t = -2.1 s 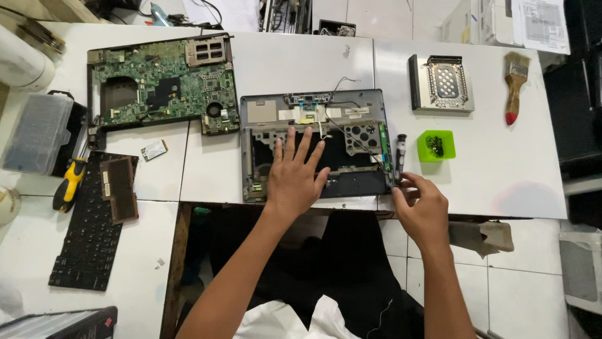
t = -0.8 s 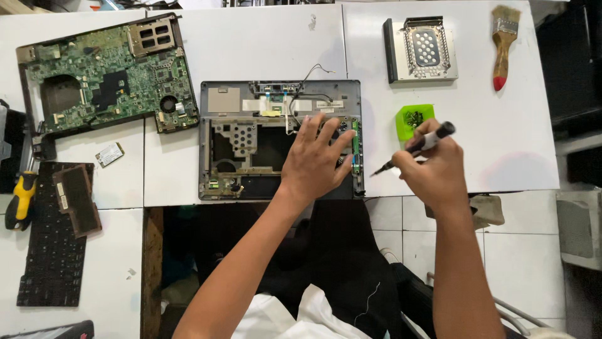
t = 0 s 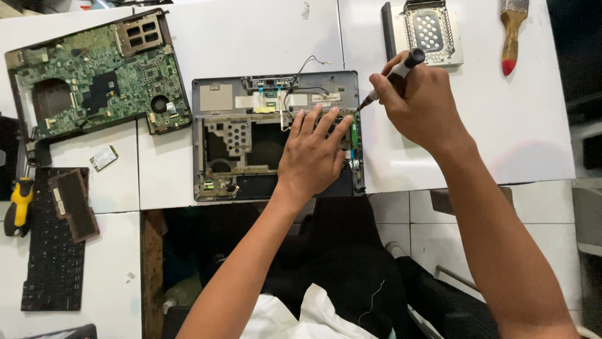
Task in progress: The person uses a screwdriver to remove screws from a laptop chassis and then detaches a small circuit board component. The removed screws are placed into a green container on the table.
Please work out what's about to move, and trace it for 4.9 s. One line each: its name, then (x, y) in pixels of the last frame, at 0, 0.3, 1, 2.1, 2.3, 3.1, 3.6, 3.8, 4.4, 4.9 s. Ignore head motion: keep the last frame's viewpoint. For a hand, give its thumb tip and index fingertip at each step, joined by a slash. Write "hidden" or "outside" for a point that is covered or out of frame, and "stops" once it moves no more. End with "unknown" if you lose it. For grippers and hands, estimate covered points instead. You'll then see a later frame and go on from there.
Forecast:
black and silver precision screwdriver: (390, 80) (388, 83) (378, 82) (376, 83) (372, 85) (377, 92) (371, 93) (360, 98) (362, 98) (375, 105)
right hand: (375, 76)/(383, 85) (374, 76)/(383, 81) (360, 84)/(373, 82) (376, 91)/(371, 87) (376, 58)/(365, 87) (375, 94)/(402, 87) (364, 94)/(390, 87) (358, 91)/(392, 93) (361, 88)/(388, 86) (374, 104)/(410, 106)

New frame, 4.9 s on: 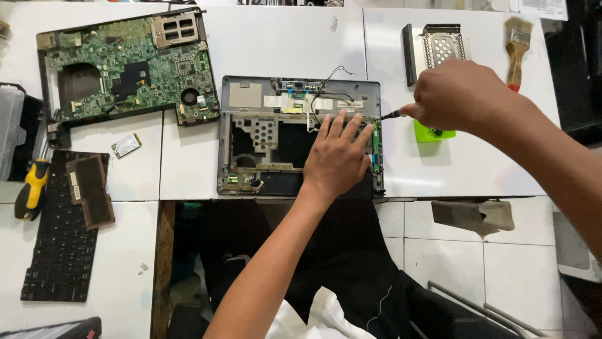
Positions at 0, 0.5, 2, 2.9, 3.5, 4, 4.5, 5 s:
black and silver precision screwdriver: (411, 110) (397, 113) (402, 109) (424, 124) (425, 177) (441, 138) (433, 149) (424, 113)
left hand: (368, 154)/(372, 125) (367, 155)/(371, 126) (365, 154)/(372, 126) (358, 129)/(365, 113) (375, 165)/(375, 161) (367, 175)/(365, 171) (369, 161)/(367, 158) (372, 147)/(372, 118)
right hand: (402, 111)/(434, 116) (386, 112)/(431, 110) (395, 112)/(430, 107) (420, 136)/(418, 124) (417, 186)/(412, 179) (435, 142)/(447, 131) (434, 150)/(439, 140) (425, 117)/(425, 107)

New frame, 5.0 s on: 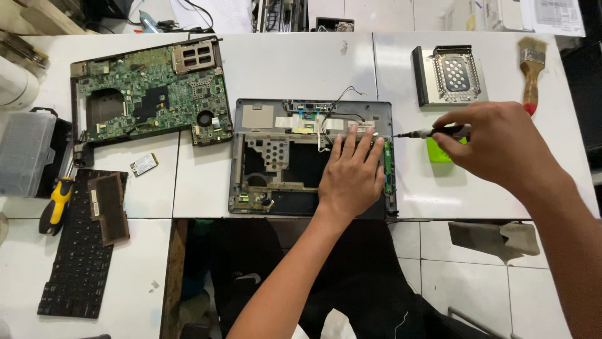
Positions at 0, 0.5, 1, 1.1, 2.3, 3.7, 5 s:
black and silver precision screwdriver: (435, 133) (431, 131) (439, 167) (440, 167) (410, 173) hidden (469, 228)
left hand: (383, 166)/(382, 138) (378, 162)/(382, 136) (378, 152)/(381, 125) (379, 152)/(381, 125) (362, 145)/(377, 142) (374, 159)/(379, 153) (465, 208)/(461, 196)
right hand: (436, 137)/(436, 126) (432, 136)/(428, 125) (443, 174)/(436, 158) (441, 174)/(435, 159) (440, 162)/(443, 176) (421, 170)/(435, 181) (485, 221)/(444, 237)

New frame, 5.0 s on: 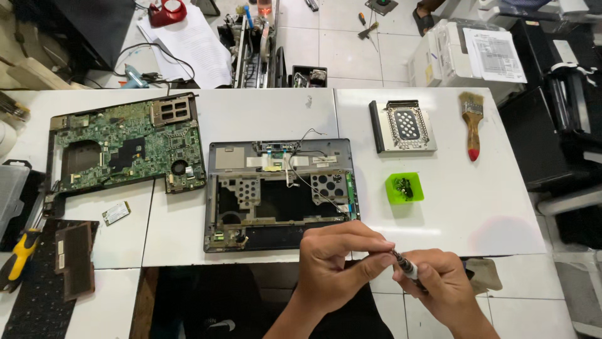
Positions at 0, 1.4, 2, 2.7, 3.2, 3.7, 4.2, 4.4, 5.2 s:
black and silver precision screwdriver: (412, 271) (423, 282) (411, 300) (407, 311) (398, 308) (389, 302) (389, 295) (387, 300) (409, 302)
left hand: (392, 257)/(389, 245) (369, 258)/(377, 259) (353, 276)/(358, 272) (359, 297)/(357, 292) (339, 303)/(336, 297) (326, 303)/(329, 299) (321, 284)/(323, 282) (317, 286)/(322, 289) (348, 296)/(350, 290)
right hand: (422, 265)/(394, 280) (402, 282)/(424, 266) (398, 304)/(414, 290) (400, 319)/(405, 303) (407, 316)/(402, 308) (403, 316)/(398, 304) (402, 304)/(399, 295) (398, 307)/(395, 301) (425, 311)/(422, 303)

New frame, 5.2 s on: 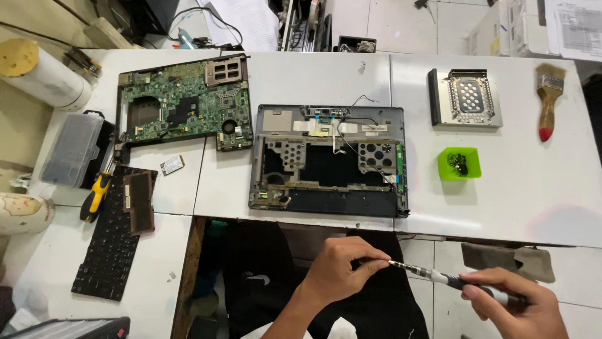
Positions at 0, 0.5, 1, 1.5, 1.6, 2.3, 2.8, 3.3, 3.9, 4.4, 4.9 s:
black and silver precision screwdriver: (449, 280) (473, 244) (465, 214) (444, 185) (426, 165) (453, 158) (442, 153) (402, 146) (384, 120) (379, 124) (386, 122)
gray laptop chassis with metal frame: (329, 159) (327, 159) (329, 184) (327, 183) (327, 177) stops
left hand: (388, 263)/(390, 258) (365, 163)/(358, 131) (358, 194)/(347, 158) (357, 179)/(349, 151) (358, 179)/(348, 153) (355, 170)/(350, 136) (350, 184)/(351, 164) (352, 187)/(350, 167) (354, 180)/(350, 163) stops
right hand: (466, 290)/(464, 282) (484, 253)/(490, 244) (477, 220)/(486, 213) (447, 189)/(453, 181) (423, 168)/(429, 161) (450, 162)/(457, 154) (433, 153)/(439, 149) (408, 145)/(405, 148) (376, 122)/(379, 116) (376, 124)/(381, 119) (381, 121)/(387, 118)

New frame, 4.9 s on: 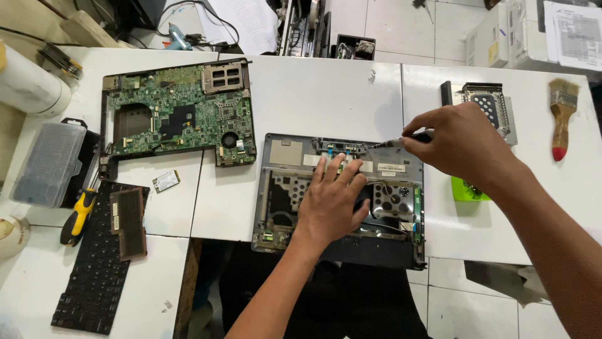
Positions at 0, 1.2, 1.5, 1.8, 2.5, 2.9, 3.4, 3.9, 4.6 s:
black and silver precision screwdriver: (406, 141) (401, 138) (404, 135) (401, 135) (401, 134) (400, 134) (377, 133) (395, 134) (372, 137)
left hand: (369, 201)/(363, 182) (361, 186)/(363, 175) stops
right hand: (402, 140)/(407, 136) (399, 140)/(401, 134) (399, 137)/(401, 129) (397, 137)/(400, 131) (399, 134)/(401, 130) (396, 135)/(400, 131) (378, 130)/(388, 124) (397, 132)/(410, 135) (376, 132)/(391, 129)

